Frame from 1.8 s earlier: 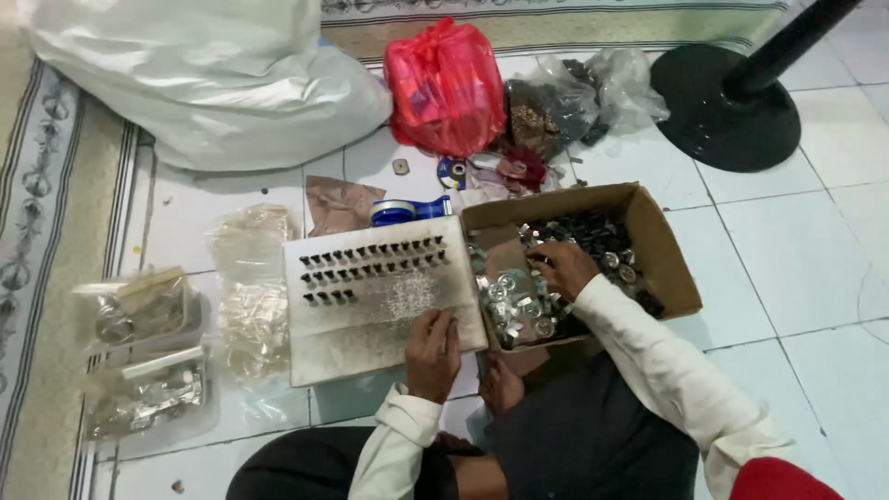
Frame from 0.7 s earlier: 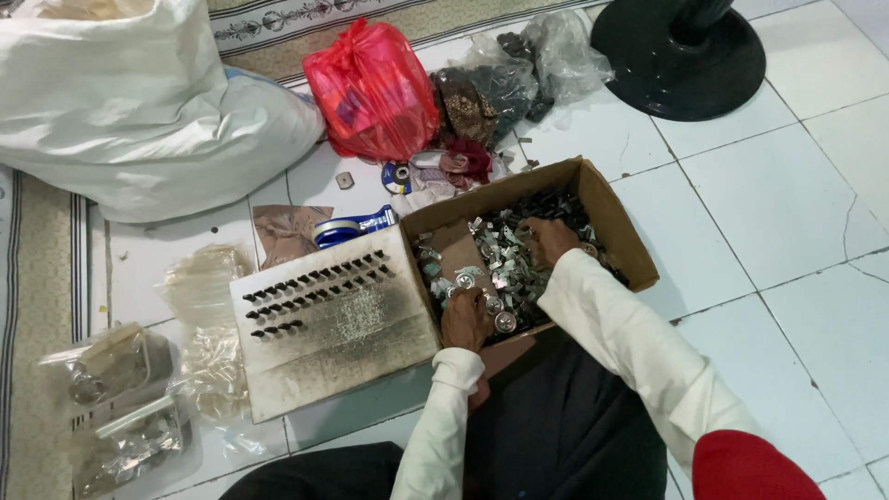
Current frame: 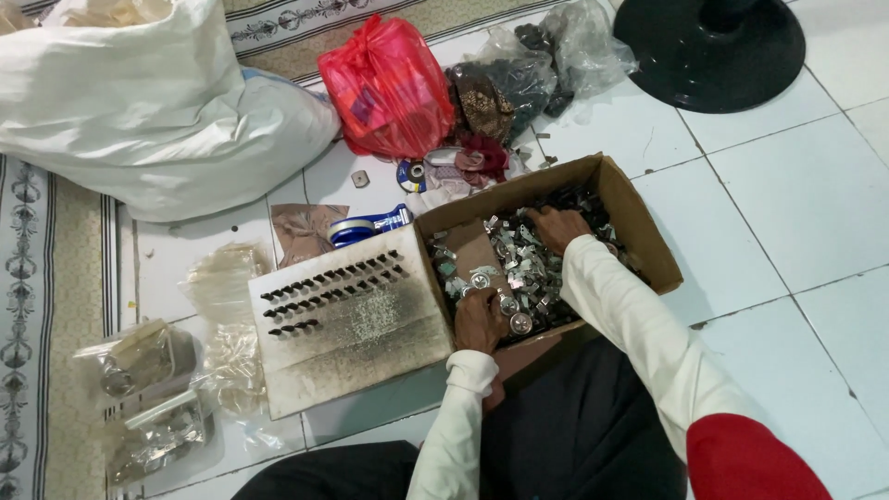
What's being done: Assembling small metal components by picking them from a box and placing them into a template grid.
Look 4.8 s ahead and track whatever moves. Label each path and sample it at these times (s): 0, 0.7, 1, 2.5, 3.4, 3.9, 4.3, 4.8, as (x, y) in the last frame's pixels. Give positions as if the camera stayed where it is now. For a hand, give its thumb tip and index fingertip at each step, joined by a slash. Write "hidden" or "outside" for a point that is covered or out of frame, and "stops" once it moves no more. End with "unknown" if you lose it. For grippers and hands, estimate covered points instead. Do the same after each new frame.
small black metal clip: hidden hidden (494, 270) (485, 274) (480, 278) (397, 291) (309, 313) (315, 314)
left hand: (494, 301)/(496, 298) (497, 292)/(490, 276) (494, 289)/(490, 272) (484, 286)/(480, 276) (481, 287)/(481, 275) (394, 335)/(393, 336) (324, 360)/(323, 362) (321, 360)/(323, 361)
right hand: (543, 226)/(529, 214) (529, 223)/(529, 217) (492, 273)/(493, 266) (494, 283)/(493, 273) (488, 283)/(485, 271) (402, 295)/(397, 285) (314, 317)/(310, 307) (318, 320)/(312, 307)

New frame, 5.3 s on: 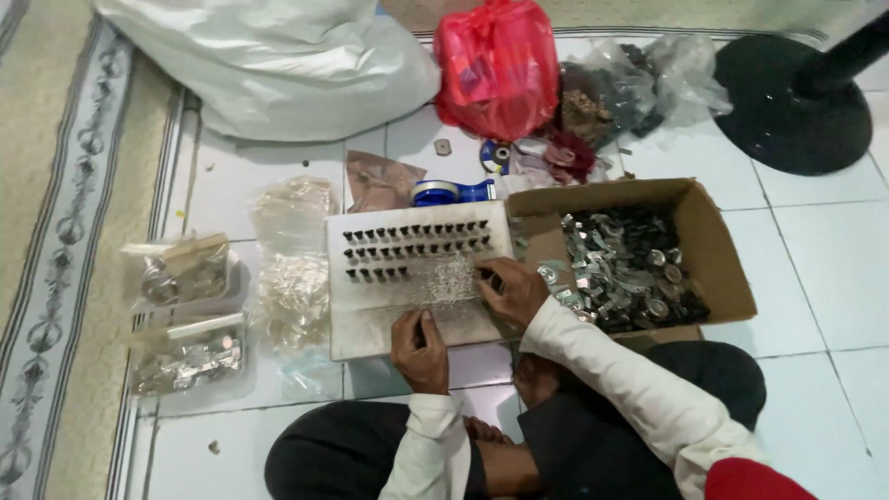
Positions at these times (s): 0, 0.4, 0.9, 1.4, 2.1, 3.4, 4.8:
left hand: (425, 313)/(425, 312) (533, 326)/(530, 317) (574, 305)/(573, 298) (569, 304)/(567, 302) (573, 306)/(571, 302) (596, 297)/(595, 288) (598, 301)/(597, 293)
right hand: (479, 280)/(480, 265) (622, 284)/(609, 276) (589, 294)/(590, 287) (610, 266)/(614, 260) (648, 266)/(648, 265) (594, 306)/(582, 288) (590, 300)/(586, 291)

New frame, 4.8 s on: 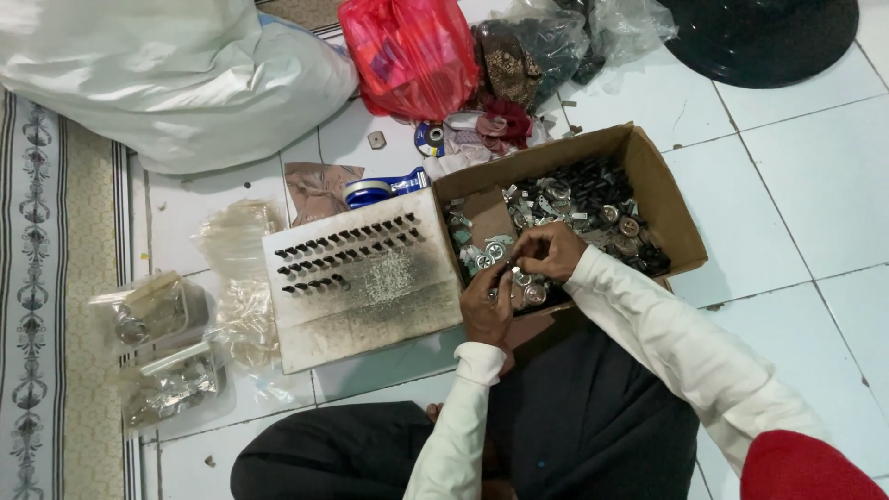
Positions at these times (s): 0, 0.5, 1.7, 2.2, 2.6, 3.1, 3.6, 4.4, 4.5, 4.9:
small black metal clip: hidden hidden hidden hidden hidden (527, 243) (509, 256) (510, 267) stops
right hand: (520, 265)/(515, 257) (571, 250)/(567, 247) (544, 250)/(550, 242) (528, 254)/(521, 241) (530, 257)/(535, 243) (528, 243)/(530, 236) (517, 260)/(508, 244) (520, 271)/(513, 268) (521, 274)/(514, 270) (518, 272)/(514, 262)

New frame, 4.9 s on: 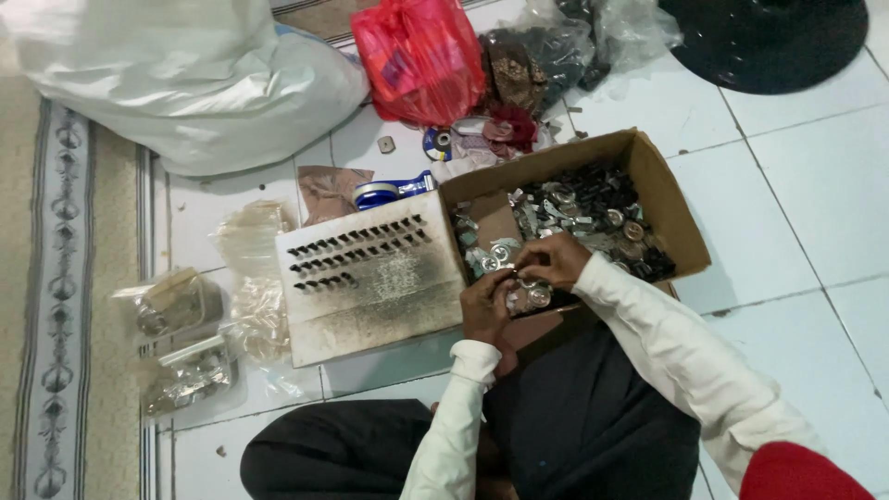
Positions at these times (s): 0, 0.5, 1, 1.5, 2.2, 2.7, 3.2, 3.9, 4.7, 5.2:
small black metal clip: (346, 276) (346, 276) (346, 276) (346, 276) (346, 276) (342, 270) (348, 300) (369, 305) stops
small black metal clip: (514, 269) (494, 267) (391, 259) (366, 259) stops
left hand: (511, 280)/(515, 272) (493, 278)/(486, 257) (383, 317)/(373, 302) (350, 321)/(344, 309) (351, 321)/(343, 309) (350, 321)/(342, 308) (363, 311)/(349, 296) (375, 311)/(373, 301) stops
right hand: (522, 278)/(518, 268) (501, 275)/(496, 261) (396, 266)/(387, 253) (373, 266)/(365, 254) (359, 279)/(362, 271) (352, 273)/(355, 271) (360, 299)/(357, 298) (376, 303)/(371, 305) (378, 306)/(374, 311) (369, 309)/(362, 307)

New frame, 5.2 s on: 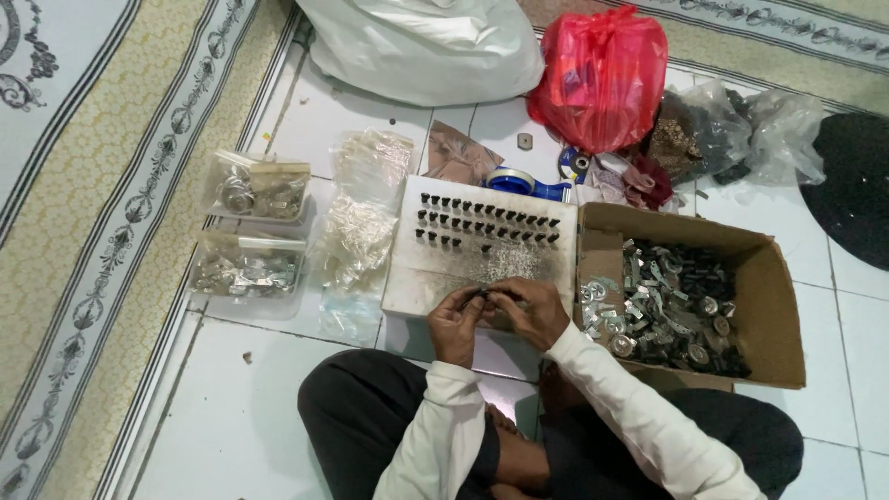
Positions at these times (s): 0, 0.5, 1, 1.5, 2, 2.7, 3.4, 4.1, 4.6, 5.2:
small black metal clip: (485, 293) (480, 278) (466, 243) (467, 246) (481, 251) stops
left hand: (479, 299)/(478, 291) (478, 295)/(474, 279) (478, 296)/(475, 281) (479, 297)/(477, 282) (525, 321)/(526, 301) (640, 317)/(647, 311) (629, 320)/(626, 315) (635, 317)/(632, 316) (633, 316)/(632, 312) (670, 308)/(666, 299)
right hand: (495, 292)/(489, 287) (492, 274)/(489, 263) (467, 242)/(475, 238) (473, 250)/(476, 236) (684, 259)/(688, 246) (684, 320)/(669, 307) (634, 325)/(638, 319) (718, 310)/(712, 300) (691, 308)/(689, 313) (696, 305)/(689, 300)

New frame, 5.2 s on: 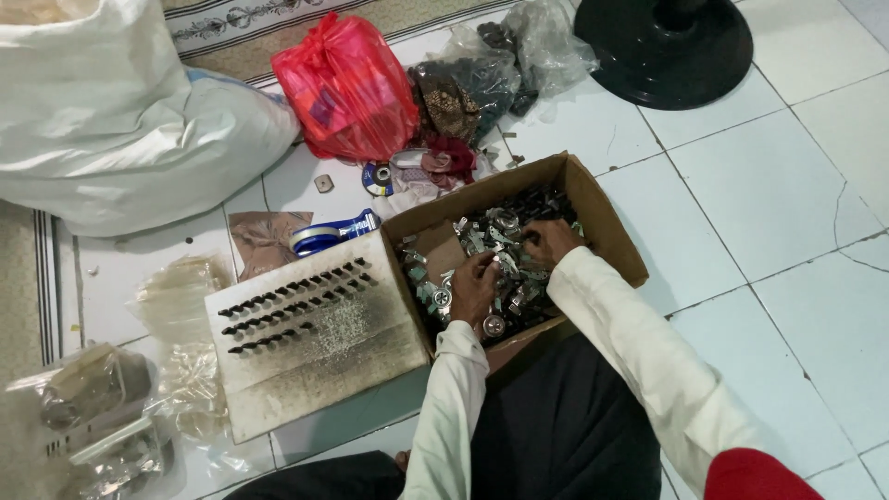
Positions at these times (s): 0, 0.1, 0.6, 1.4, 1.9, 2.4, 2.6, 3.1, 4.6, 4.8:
small black metal clip: (525, 236) (503, 247) (489, 251) (487, 267) (478, 268) (384, 311) (333, 317) (318, 308) stops
left hand: (496, 267)/(495, 257) (502, 257)/(497, 244) (484, 263)/(481, 250) (483, 274)/(482, 263) (477, 276)/(472, 267) (391, 314)/(389, 307) (336, 326)/(335, 317) (313, 334)/(313, 324) (503, 273)/(503, 266) (503, 265)/(505, 257)
right hand: (531, 242)/(527, 237) (520, 253)/(513, 245) (501, 252)/(496, 240) (498, 270)/(492, 266) (486, 278)/(483, 254) (396, 310)/(391, 296) (351, 318)/(343, 303) (335, 306)/(327, 298) (550, 231)/(546, 220) (540, 234)/(540, 226)

